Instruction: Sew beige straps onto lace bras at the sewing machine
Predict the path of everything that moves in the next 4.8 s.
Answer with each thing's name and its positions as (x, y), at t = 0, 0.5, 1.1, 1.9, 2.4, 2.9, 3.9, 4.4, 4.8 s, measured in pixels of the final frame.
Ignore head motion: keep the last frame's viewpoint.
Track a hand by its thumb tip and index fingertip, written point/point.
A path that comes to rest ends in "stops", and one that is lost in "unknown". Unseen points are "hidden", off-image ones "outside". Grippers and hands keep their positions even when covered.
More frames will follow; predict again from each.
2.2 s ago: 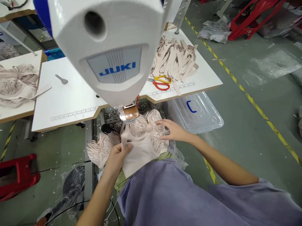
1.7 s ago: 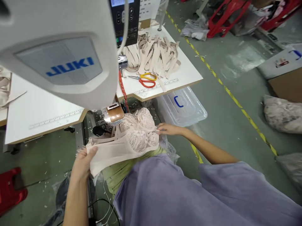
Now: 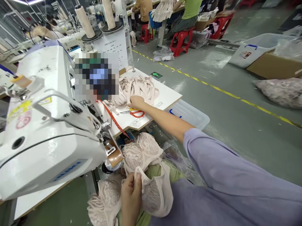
beige lace bra: (153, 191) (142, 191) (144, 190) (129, 183) (127, 182) (128, 179) (129, 173) stops
beige strap: hidden (136, 148) (125, 161) hidden hidden hidden hidden hidden hidden
left hand: (139, 174)/(140, 185) (128, 179)/(130, 188) (130, 186)/(130, 181) (117, 175)/(119, 164) (114, 169)/(116, 159) (113, 168)/(115, 159) (110, 171)/(114, 165) (112, 172)/(115, 165) (113, 174)/(108, 166)
right hand: (128, 103)/(130, 103) (135, 157)/(136, 158) (123, 176)/(124, 179) (108, 146)/(107, 146) unknown

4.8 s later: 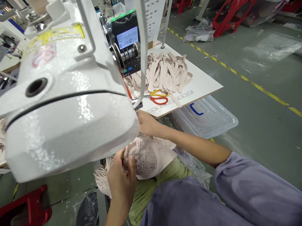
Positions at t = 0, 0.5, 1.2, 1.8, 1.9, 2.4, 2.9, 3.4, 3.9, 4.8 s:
beige lace bra: (149, 158) (153, 154) (154, 151) (149, 153) (148, 153) (146, 155) (149, 155) (176, 170) (179, 178) (174, 183)
beige strap: hidden hidden hidden hidden hidden hidden hidden (167, 154) (175, 139) (174, 142)
left hand: (130, 156)/(124, 147) (146, 155)/(137, 142) (144, 151)/(137, 138) (133, 151)/(120, 140) (133, 150)/(122, 140) (137, 150)/(118, 141) (138, 152)/(119, 143) (131, 166)/(127, 162) (137, 163)/(139, 165) (138, 182)/(136, 174)
right hand: (129, 125)/(129, 125) (131, 124)/(132, 126) (131, 122)/(129, 122) (132, 124)/(133, 122) (135, 127)/(136, 124) (139, 142)/(141, 134) (138, 143)/(141, 135) (176, 148)/(171, 148) (195, 159)/(191, 155) (192, 158)/(189, 153)

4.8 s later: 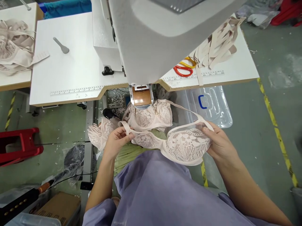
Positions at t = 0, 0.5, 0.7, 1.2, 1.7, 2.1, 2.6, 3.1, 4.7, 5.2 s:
beige lace bra: (170, 143) (170, 143) (170, 143) (158, 141) (135, 141) (140, 133) (142, 141) (157, 136) (134, 123) (136, 127)
beige strap: (185, 110) (185, 109) (186, 109) (178, 130) (141, 133) (119, 124) (121, 111) (68, 127) (139, 112) (147, 136)
left hand: (134, 135)/(133, 129) (133, 133)/(133, 132) (129, 129)/(129, 137) (132, 131)/(132, 143) (132, 133)/(131, 146) (118, 123)/(119, 126) (120, 117)/(123, 120) (21, 118)/(17, 118) unknown
right hand: (199, 126)/(195, 123) (200, 128)/(195, 124) (199, 128)/(194, 124) (169, 136)/(167, 127) (135, 140)/(139, 137) (145, 128)/(143, 124) (155, 141)/(157, 145) (182, 126)/(179, 122) (144, 120)/(142, 122) (148, 140)/(147, 135)

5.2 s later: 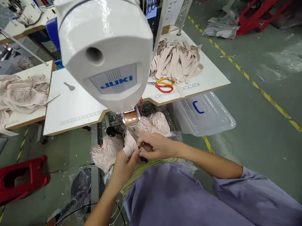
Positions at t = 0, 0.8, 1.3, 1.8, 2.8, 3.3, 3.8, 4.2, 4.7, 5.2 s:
beige lace bra: (131, 143) (128, 144) (130, 144) (129, 141) (134, 139) (131, 137) (128, 131) (129, 124) (134, 122) (137, 121)
beige strap: (141, 149) (134, 137) hidden hidden (151, 136) (150, 134) (140, 114) (137, 112) hidden hidden
left hand: (139, 148)/(139, 158) (134, 142)/(136, 138) (139, 150)/(143, 149) (136, 144)/(139, 141) (144, 140)/(142, 142) (141, 137)/(140, 135) (127, 148)/(114, 122) (132, 133)/(133, 118) (133, 131)/(133, 117) (135, 129)/(134, 116)
right hand: (141, 153)/(140, 149) (138, 142)/(135, 142) (144, 147)/(144, 149) (142, 143)/(141, 145) (146, 141)/(144, 141) (145, 137)/(144, 139) (139, 121)/(139, 123) (138, 115)/(142, 114) (138, 112)/(137, 113) (138, 110)/(136, 112)

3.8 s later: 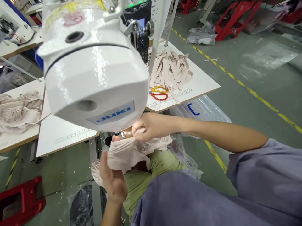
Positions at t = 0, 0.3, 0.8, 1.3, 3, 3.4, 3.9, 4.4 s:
beige lace bra: (130, 152) (129, 141) (134, 139) (138, 137) (156, 133) (144, 135) (141, 136) (145, 146)
beige strap: (140, 131) (137, 128) hidden hidden hidden hidden hidden (148, 127)
left hand: (131, 172)/(113, 144) (133, 149)/(133, 135) (134, 147)/(133, 133) (136, 145)/(134, 132) (137, 141)/(129, 125) (137, 142)/(129, 128) (136, 143)/(127, 130) (164, 167)/(146, 146)
right hand: (140, 140)/(140, 141) (138, 131)/(143, 130) (138, 128)/(136, 129) (137, 127)/(136, 128) (128, 113)/(124, 109) (129, 112)/(126, 107) (137, 115)/(137, 112) (152, 136)/(151, 138)

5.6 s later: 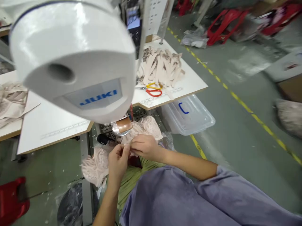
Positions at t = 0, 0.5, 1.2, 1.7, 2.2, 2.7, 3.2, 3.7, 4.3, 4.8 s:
beige lace bra: (132, 138) (129, 144) (126, 147) (123, 150) (120, 151) (123, 148) (138, 145) (128, 156) (127, 133) (127, 134)
beige strap: (126, 143) (120, 144) (118, 149) (115, 150) (113, 151) (116, 152) (125, 136) (135, 118) hidden hidden
red and yellow scissors: (151, 90) (151, 96) (142, 151) (143, 155) (139, 154) (153, 88) stops
left hand: (127, 144)/(129, 153) (120, 147)/(121, 153) (120, 149)/(123, 152) (115, 150)/(117, 157) (114, 151)/(116, 157) (116, 152)/(121, 155) (135, 160)/(133, 147) (151, 173)/(121, 143) (133, 144)/(122, 127) (131, 142)/(122, 127)
right hand: (130, 150)/(129, 150) (150, 96)/(150, 92) (143, 155)/(137, 148) (144, 161)/(138, 150) (139, 156)/(133, 150) (144, 120)/(142, 113) (142, 129)/(145, 134) (132, 133)/(132, 135) (123, 109)/(121, 108) unknown

